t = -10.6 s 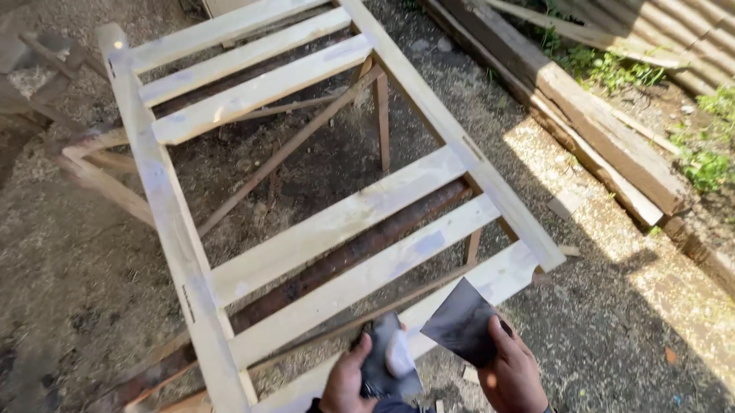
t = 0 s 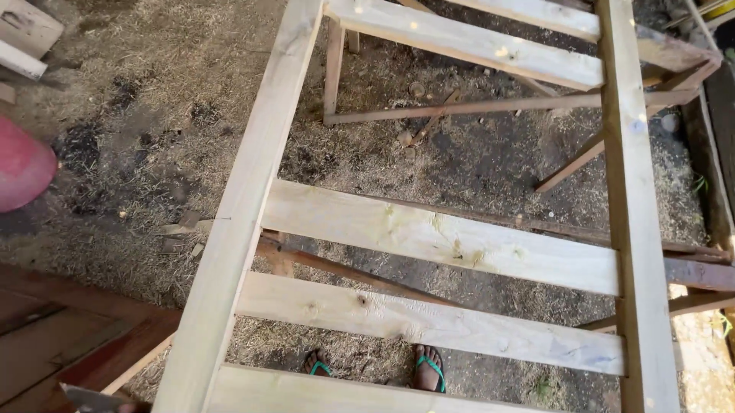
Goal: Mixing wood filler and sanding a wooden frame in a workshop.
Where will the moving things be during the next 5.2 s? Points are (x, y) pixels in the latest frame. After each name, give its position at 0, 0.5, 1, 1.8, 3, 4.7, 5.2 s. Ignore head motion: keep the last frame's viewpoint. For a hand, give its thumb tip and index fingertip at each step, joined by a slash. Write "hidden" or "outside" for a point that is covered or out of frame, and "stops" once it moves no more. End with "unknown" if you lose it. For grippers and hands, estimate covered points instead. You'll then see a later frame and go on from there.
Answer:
metal scraper with filler blob: hidden hidden hidden outside (206, 387) (124, 318) (125, 320)
plain metal scraper: hidden hidden hidden (440, 403) (395, 293) (440, 323) (378, 333)
slatted wooden frame: (442, 161) (439, 155) (459, 139) stops
right hand: (416, 358)/(419, 341) (556, 408)/(581, 388) outside/(459, 399) (503, 406)/(446, 376) (381, 317)/(375, 287) (439, 342)/(435, 313) (383, 338)/(376, 314)

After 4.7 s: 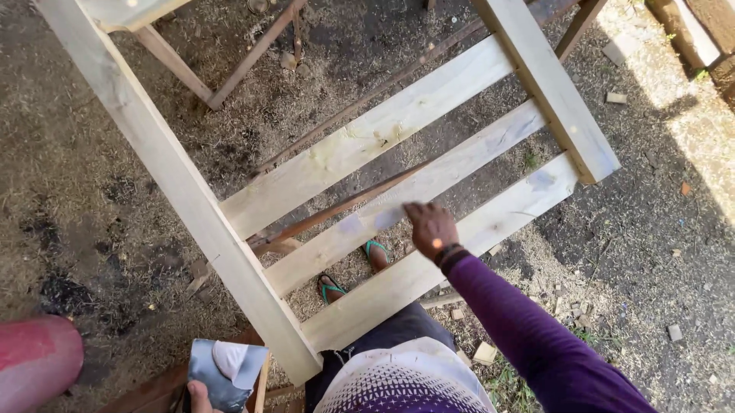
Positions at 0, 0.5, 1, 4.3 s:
plain metal scraper: (411, 210) (377, 251) (400, 198) (374, 139)
right hand: (419, 222)/(404, 205) (382, 252)/(366, 240) (403, 225)/(382, 210) (387, 150)/(372, 136)

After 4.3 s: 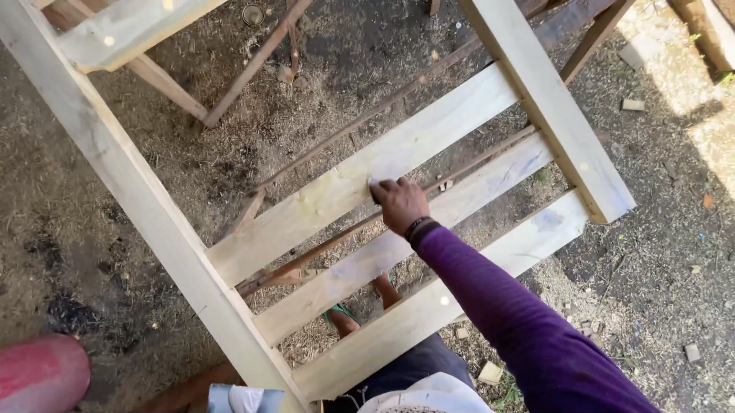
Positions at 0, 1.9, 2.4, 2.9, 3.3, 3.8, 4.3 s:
metal scraper with filler blob: hidden hidden hidden (332, 353) (302, 360) (278, 366) (218, 379)
plain metal scraper: (377, 187) (378, 201) (347, 203) (359, 340) (332, 378) (335, 343) (355, 233)
right hand: (390, 199)/(375, 184) (386, 201)/(371, 194) (352, 216)/(344, 207) (355, 330)/(330, 311) (378, 363)/(356, 346) (372, 369)/(326, 372) (372, 237)/(341, 237)

